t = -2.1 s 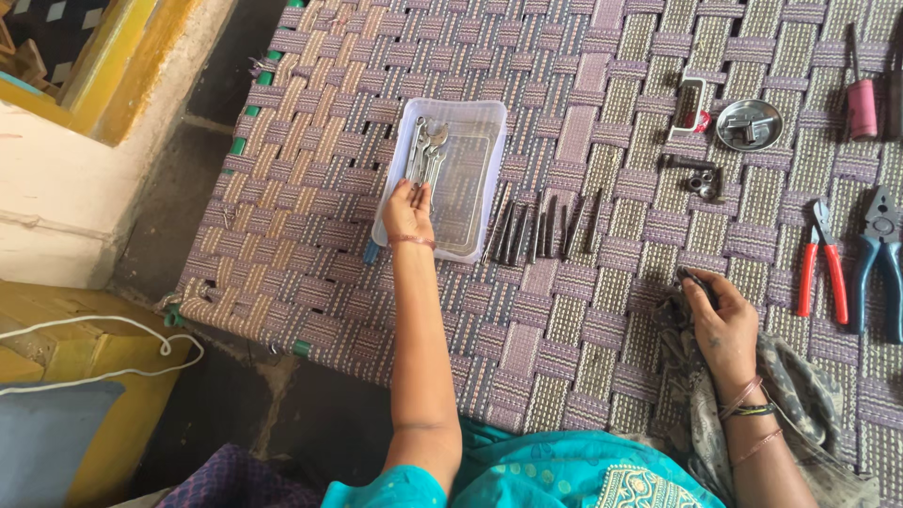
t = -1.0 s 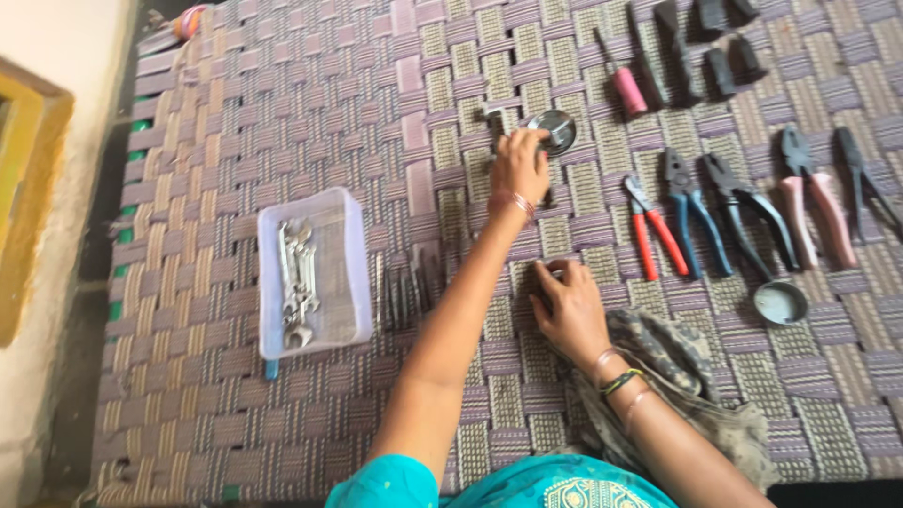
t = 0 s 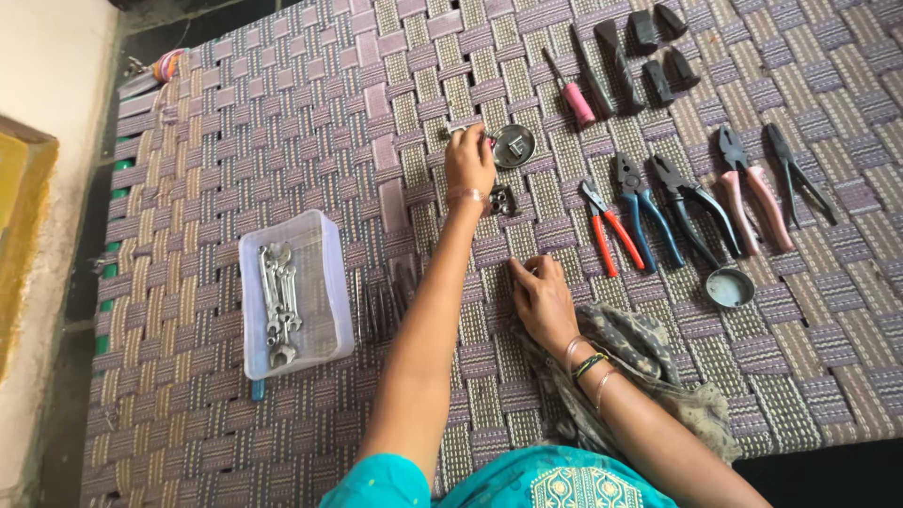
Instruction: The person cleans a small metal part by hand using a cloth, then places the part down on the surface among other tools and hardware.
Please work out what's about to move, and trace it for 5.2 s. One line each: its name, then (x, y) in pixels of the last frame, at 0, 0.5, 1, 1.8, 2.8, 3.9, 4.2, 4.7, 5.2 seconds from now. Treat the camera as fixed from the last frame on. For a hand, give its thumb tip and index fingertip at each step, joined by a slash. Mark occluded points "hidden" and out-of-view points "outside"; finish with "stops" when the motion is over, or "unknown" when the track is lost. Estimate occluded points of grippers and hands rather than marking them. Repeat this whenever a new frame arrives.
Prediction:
grey patterned cloth: (635, 374) (628, 384) (631, 392) (618, 380) (617, 375) (613, 376) (616, 378) (602, 374) (612, 377)
short chrome socket: hidden (497, 274) (498, 278) (517, 279) (519, 277) (508, 272) (519, 276) (514, 276) (506, 277)
left hand: (489, 143)/(485, 133) (494, 280)/(494, 265) (502, 289)/(506, 267) (515, 293)/(516, 273) (517, 285)/(513, 277) (505, 278)/(506, 269) (514, 285)/(514, 275) (510, 280)/(514, 274) (503, 279)/(502, 274)
right hand: (520, 288)/(513, 258) (529, 273)/(532, 244) (498, 291)/(496, 265) (518, 276)/(520, 280) (528, 267)/(533, 283) (523, 285)/(519, 289) (537, 266)/(533, 287) (571, 259)/(546, 280) (514, 287)/(517, 275)

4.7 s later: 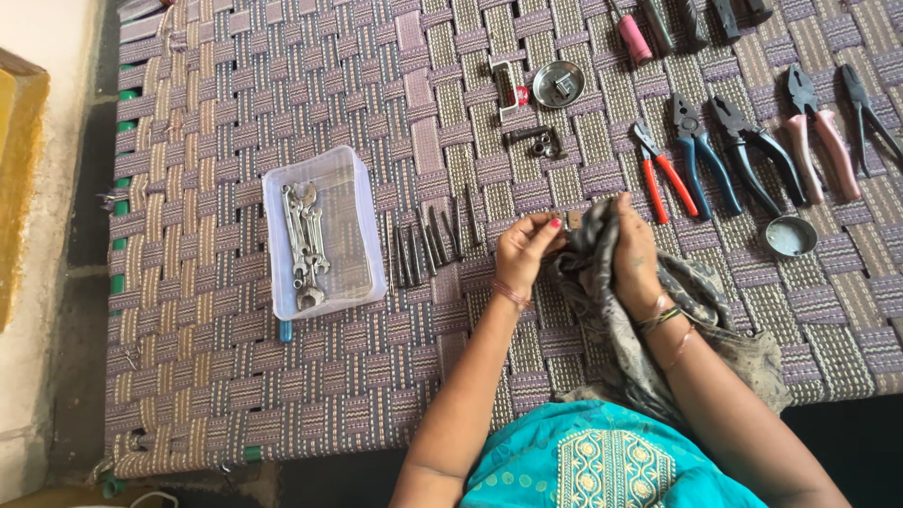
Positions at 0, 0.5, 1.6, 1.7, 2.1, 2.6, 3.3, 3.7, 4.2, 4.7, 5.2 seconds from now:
short chrome socket: (559, 222) (552, 222) (560, 223) (555, 221) (576, 230) (579, 232) (560, 223) hidden hidden hidden hidden
left hand: (555, 226)/(558, 220) (549, 223)/(547, 219) (547, 222)/(552, 217) (542, 222)/(548, 217) (570, 237)/(572, 227) (568, 237)/(570, 227) (555, 230)/(558, 220) (576, 249)/(571, 247) (605, 254)/(595, 230) (592, 274)/(609, 215) (579, 235)/(567, 222)
right hand: (627, 200)/(597, 223) (563, 231)/(564, 220) (592, 209)/(590, 210) (600, 205)/(592, 201) (583, 211)/(578, 215) (579, 213)/(588, 230) (579, 236)/(570, 221) (592, 224)/(577, 218) (637, 215)/(610, 225) (592, 236)/(584, 236) (618, 219)/(587, 223)

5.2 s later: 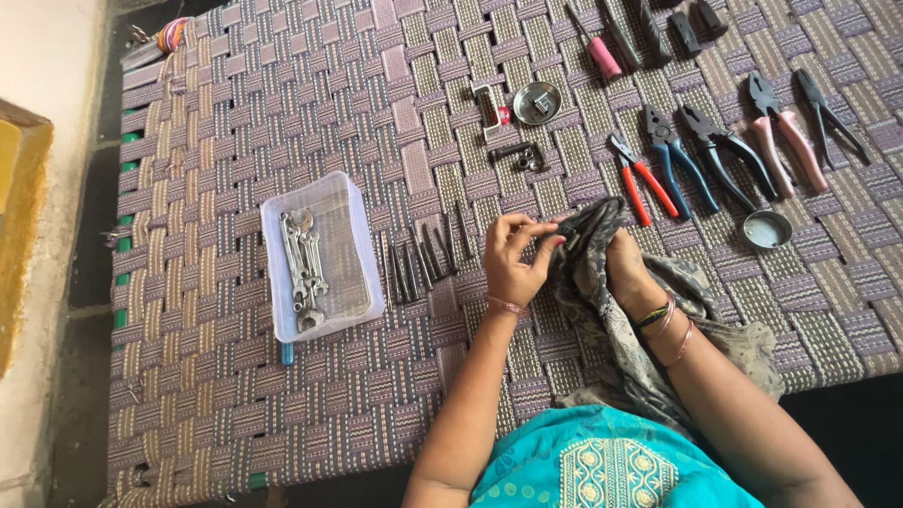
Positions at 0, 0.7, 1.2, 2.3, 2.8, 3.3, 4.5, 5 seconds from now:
grey patterned cloth: (649, 317) (642, 321) (650, 315) (644, 309) (618, 283) (636, 306) (646, 317) (647, 320)
short chrome socket: hidden hidden hidden (539, 229) (505, 219) (470, 212) hidden (548, 237)
left hand: (564, 237)/(552, 225) (560, 243)/(562, 226) (555, 243)/(554, 221) (529, 235)/(539, 224) (499, 224)/(513, 224) (465, 219)/(471, 213) (543, 233)/(544, 238) (539, 233)/(539, 233)
right hand: (600, 222)/(571, 228) (576, 237)/(573, 230) (571, 231)/(561, 230) (606, 209)/(591, 222) (627, 207)/(597, 209) (531, 265)/(550, 233) (576, 231)/(565, 243) (560, 238)/(560, 246)

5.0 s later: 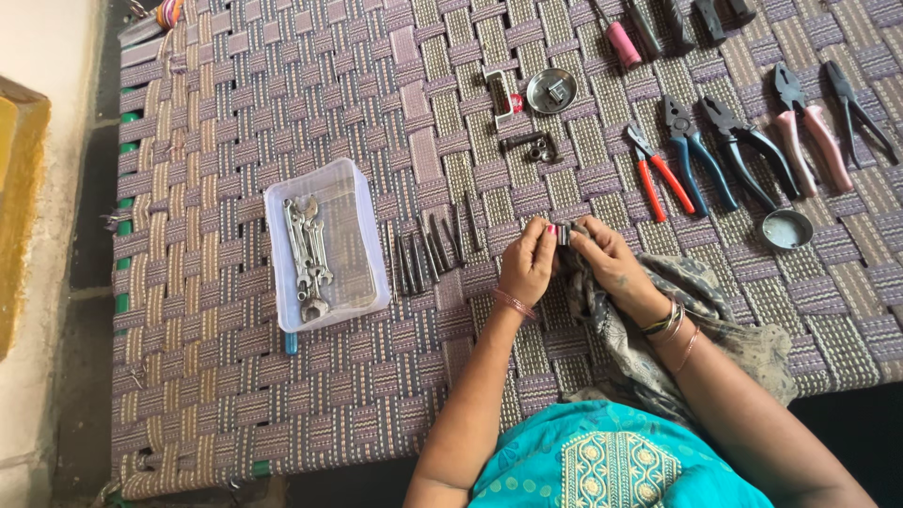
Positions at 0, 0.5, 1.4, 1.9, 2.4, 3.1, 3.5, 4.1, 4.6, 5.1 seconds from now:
left hand: (551, 230)/(551, 230) (544, 223)/(547, 236) (541, 224)/(543, 212) (563, 236)/(558, 222) (571, 240)/(564, 217) (566, 233)/(549, 214) (548, 229)/(540, 214) (541, 232)/(530, 221) stops
right hand: (572, 235)/(572, 244) (572, 238)/(557, 240) (593, 219)/(584, 212) (578, 230)/(573, 217) (607, 210)/(592, 203) (581, 234)/(570, 222) (572, 240)/(562, 223) (565, 241)/(558, 228) (569, 238)/(561, 235) (567, 233)/(558, 229)

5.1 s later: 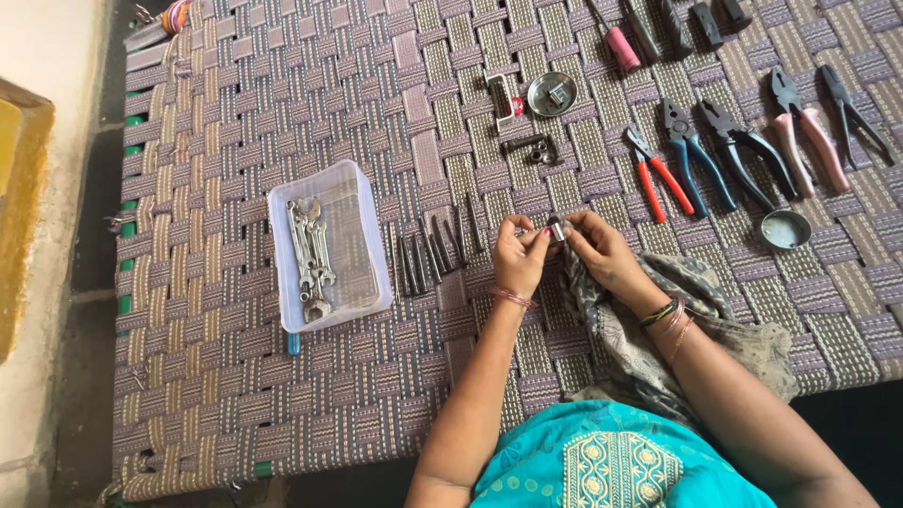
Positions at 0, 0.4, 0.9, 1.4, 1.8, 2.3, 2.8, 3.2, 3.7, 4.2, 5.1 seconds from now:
short chrome socket: (557, 231) (549, 228) (557, 230) (564, 230) (568, 234) (569, 234) (555, 230) (574, 238) (567, 235) (445, 157) (436, 166)
left hand: (546, 229)/(532, 223) (538, 227)/(524, 220) (556, 237)/(557, 230) (563, 238)/(557, 226) (560, 238)/(559, 229) (561, 240)/(559, 235) (555, 236)/(556, 236) (582, 244)/(576, 245) (558, 236)/(563, 231) (437, 160)/(434, 158) (565, 97)/(548, 96)
right hand: (568, 233)/(559, 228) (567, 238)/(556, 225) (571, 233)/(565, 228) (575, 229)/(578, 246) (581, 232)/(584, 225) (579, 228)/(584, 245) (564, 240)/(567, 216) (579, 222)/(597, 233) (597, 212)/(592, 221) (596, 205)/(590, 214) (573, 209)/(590, 221)

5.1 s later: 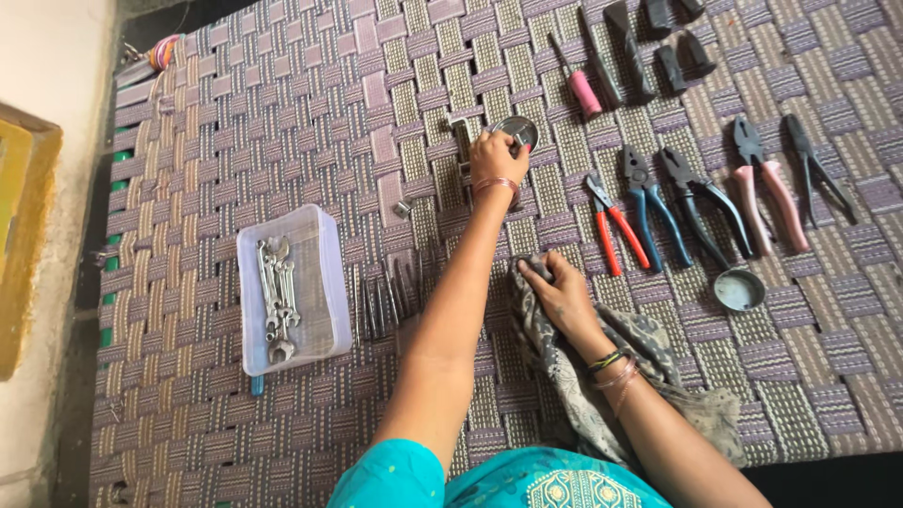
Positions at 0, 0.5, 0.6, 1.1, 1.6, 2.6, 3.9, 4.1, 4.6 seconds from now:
grey patterned cloth: (607, 370) (621, 376) (617, 378) (623, 406) (616, 416) (611, 407) (613, 393) stops
small steel socket: (515, 143) (507, 181) (501, 232) (486, 283) (486, 301) hidden (503, 295) (508, 290) (498, 298)
left hand: (527, 144)/(510, 143) (510, 185)/(513, 190) (494, 234)/(501, 231) (486, 290)/(489, 277) (488, 309)/(499, 280) (495, 292)/(495, 276) (499, 291)/(498, 282) (504, 294)/(504, 282) (496, 290)/(485, 280)
right hand: (523, 267)/(541, 278) (558, 248)/(546, 249) (563, 241)/(554, 238) (481, 326)/(486, 295) (479, 332)/(476, 324) (481, 326)/(483, 321) (508, 297)/(507, 286) (510, 282)/(523, 286) (503, 309)/(493, 293)

